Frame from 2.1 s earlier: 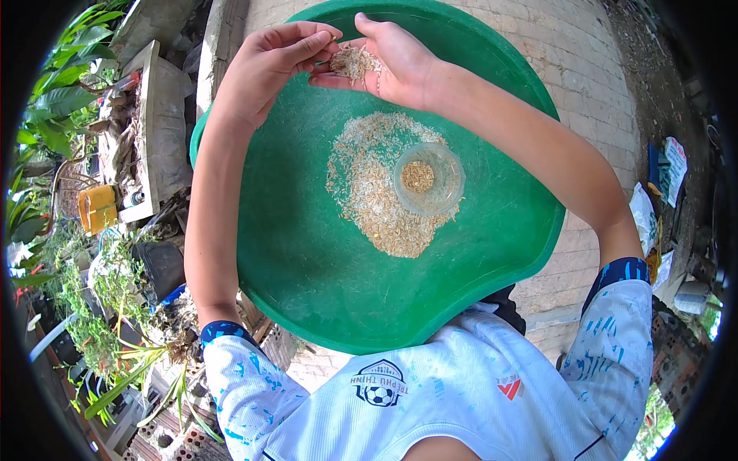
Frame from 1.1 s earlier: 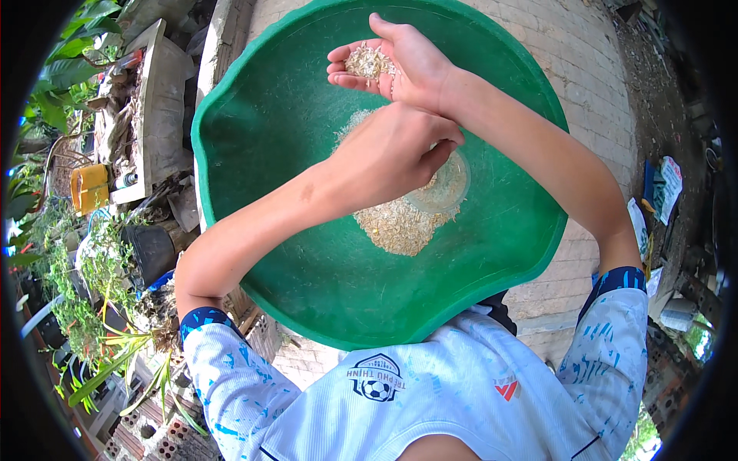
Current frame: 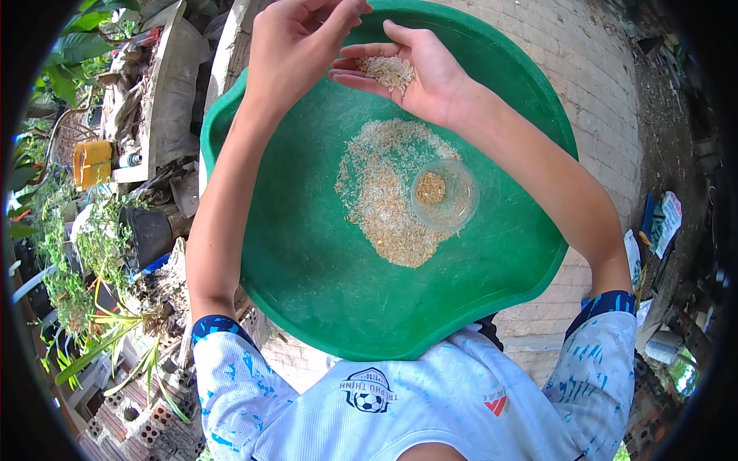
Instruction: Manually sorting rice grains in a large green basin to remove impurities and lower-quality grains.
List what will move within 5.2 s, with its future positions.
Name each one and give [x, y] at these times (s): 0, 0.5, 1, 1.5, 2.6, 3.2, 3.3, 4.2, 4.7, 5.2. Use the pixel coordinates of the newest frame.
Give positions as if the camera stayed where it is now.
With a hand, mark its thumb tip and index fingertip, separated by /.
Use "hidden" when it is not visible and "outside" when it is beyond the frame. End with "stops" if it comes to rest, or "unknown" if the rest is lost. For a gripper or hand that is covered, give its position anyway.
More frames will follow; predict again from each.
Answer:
handful of rice grains: [389, 73] [411, 75] [386, 73] [386, 75] [384, 74] stops
left hand: [358, 6]/[364, 8] [394, 78]/[408, 64] [354, 25]/[376, 33] [357, 27]/[381, 27] [363, 36]/[381, 29] [369, 51]/[390, 26] [368, 51]/[389, 26] [364, 39]/[380, 23] [358, 33]/[379, 29] [369, 49]/[384, 35]
right hand: [389, 27]/[348, 51] [419, 21]/[358, 47] [405, 26]/[355, 50] [398, 27]/[357, 44] [390, 26]/[351, 36] [390, 26]/[350, 36] [391, 26]/[350, 37] [386, 34]/[348, 44] stops

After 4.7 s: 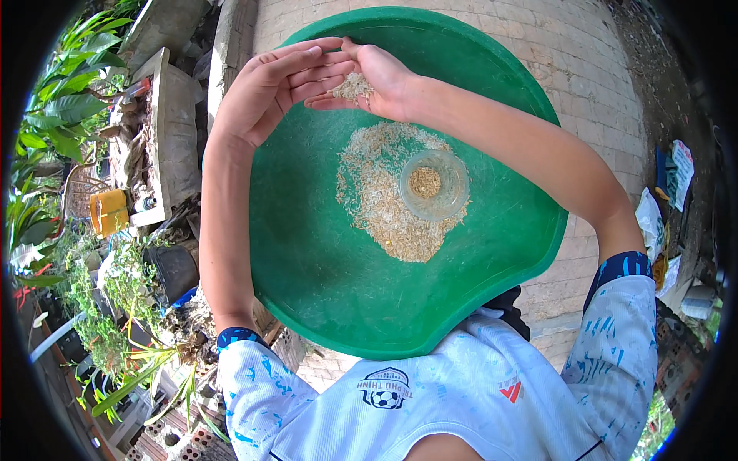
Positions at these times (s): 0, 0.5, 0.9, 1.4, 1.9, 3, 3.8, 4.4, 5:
handful of rice grains: [352, 86] [354, 87] [347, 85] [347, 85] hidden [370, 85] [359, 70] [355, 58] [361, 66]
left hand: [315, 54]/[337, 45] [329, 66]/[343, 49] [427, 177]/[440, 166] [421, 148]/[435, 143] [380, 104]/[401, 100] [346, 88]/[351, 73] [317, 59]/[331, 45] [413, 149]/[427, 136] [336, 72]/[340, 59]
right hand: [347, 45]/[317, 61] [347, 43]/[319, 63] [342, 41]/[310, 84] [341, 42]/[310, 85] [340, 45]/[311, 80] [355, 33]/[319, 74] [358, 18]/[318, 56] stops

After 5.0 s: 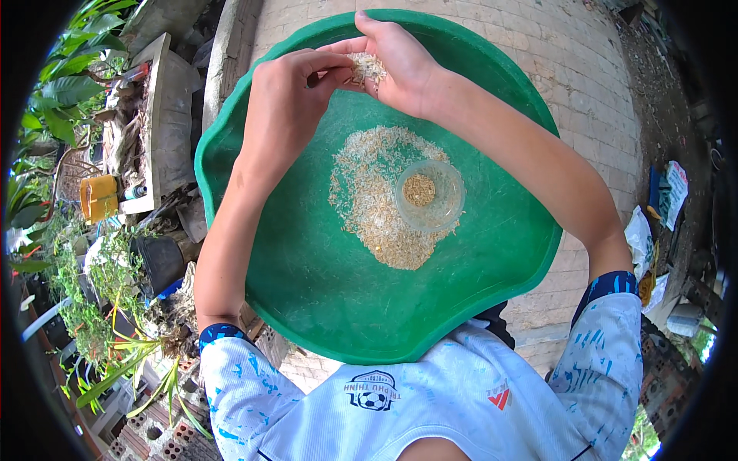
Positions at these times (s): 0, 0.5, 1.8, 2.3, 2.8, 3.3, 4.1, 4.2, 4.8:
handful of rice grains: [366, 68] [363, 62] [360, 77] [354, 66] [353, 65] [348, 87] [352, 89] [357, 95] [363, 87]
left hand: [340, 73]/[345, 60] [330, 56]/[335, 51] [337, 71]/[343, 57] [327, 46]/[333, 45] [300, 37]/[318, 32] [442, 199]/[456, 191] [362, 94]/[364, 76] [358, 93]/[362, 75] [359, 82]/[353, 75]
right hand: [368, 14]/[319, 56] [369, 8]/[322, 48] [349, 26]/[315, 66] [354, 15]/[315, 53] [355, 14]/[313, 57] [342, 39]/[306, 84] [364, 19]/[300, 68] [356, 22]/[300, 70] [355, 28]/[321, 68]

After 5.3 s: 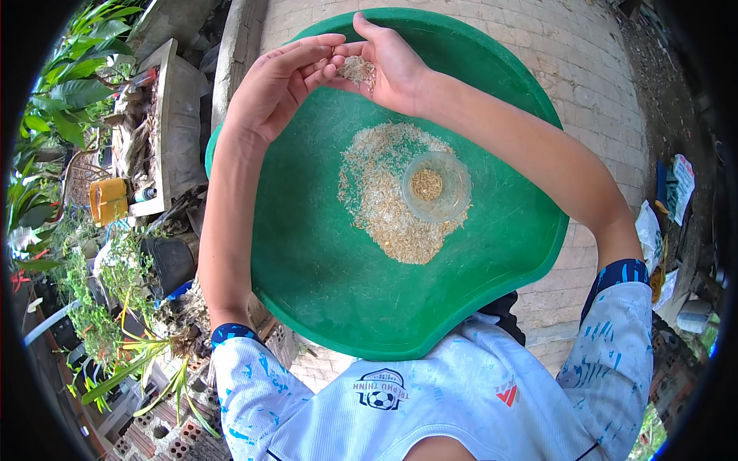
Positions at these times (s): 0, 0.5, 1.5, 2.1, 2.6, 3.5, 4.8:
left hand: [319, 44]/[340, 40] [325, 49]/[343, 40] [359, 62]/[348, 62] [340, 49]/[347, 55] [294, 36]/[331, 38] [463, 215]/[466, 203] [355, 76]/[357, 67]
right hand: [363, 15]/[324, 55] [357, 19]/[319, 52] [355, 20]/[318, 58] [356, 20]/[318, 55] [352, 23]/[322, 56] [353, 25]/[315, 71] [353, 16]/[312, 55]

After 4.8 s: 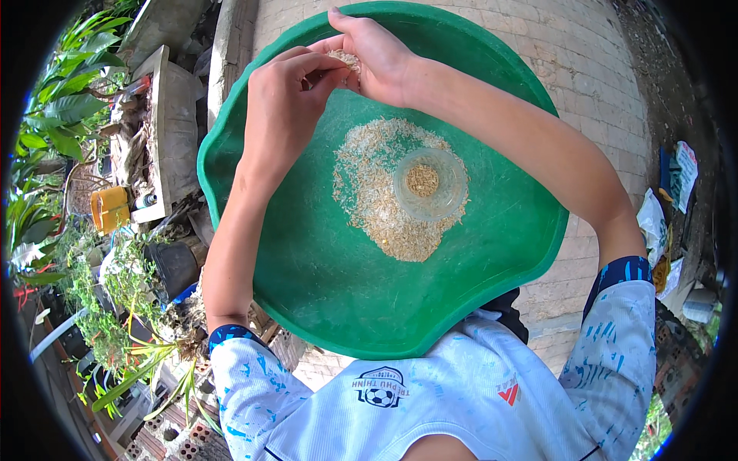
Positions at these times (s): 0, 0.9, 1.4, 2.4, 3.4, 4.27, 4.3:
handful of rice grains: [347, 65] [342, 65] [340, 65] [330, 71] [333, 68] stops
left hand: [338, 75]/[339, 65] [313, 57]/[323, 58] [312, 50]/[317, 52] [403, 132]/[401, 122] [303, 69]/[302, 61] [318, 61]/[313, 55] [320, 61]/[315, 56]
right hand: [334, 14]/[295, 56] [336, 13]/[308, 57] [331, 15]/[306, 56] [325, 19]/[290, 71] [331, 4]/[289, 63] stops

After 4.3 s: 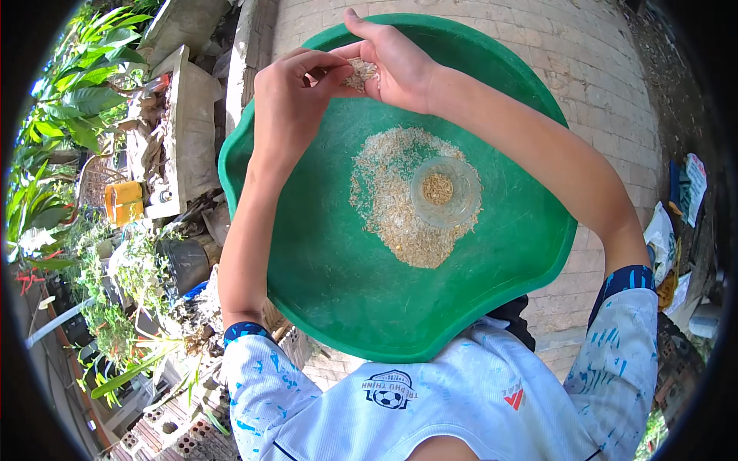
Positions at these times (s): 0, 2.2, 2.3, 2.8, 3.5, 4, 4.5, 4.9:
handful of rice grains: [361, 74] [355, 75] [363, 80] [396, 101] [387, 99] [374, 92] [380, 90] [370, 87]
left hand: [345, 69]/[340, 64] [309, 39]/[320, 67] [318, 42]/[315, 75] [387, 81]/[414, 97] [363, 75]/[408, 83] [349, 66]/[392, 68] [346, 66]/[395, 72] [343, 61]/[393, 64]
right hand: [350, 12]/[315, 65] [326, 56]/[328, 77] [331, 68]/[357, 83] [373, 95]/[383, 109] [408, 79]/[402, 72] [398, 86]/[403, 79] [423, 129]/[430, 124] [431, 83]/[415, 95]

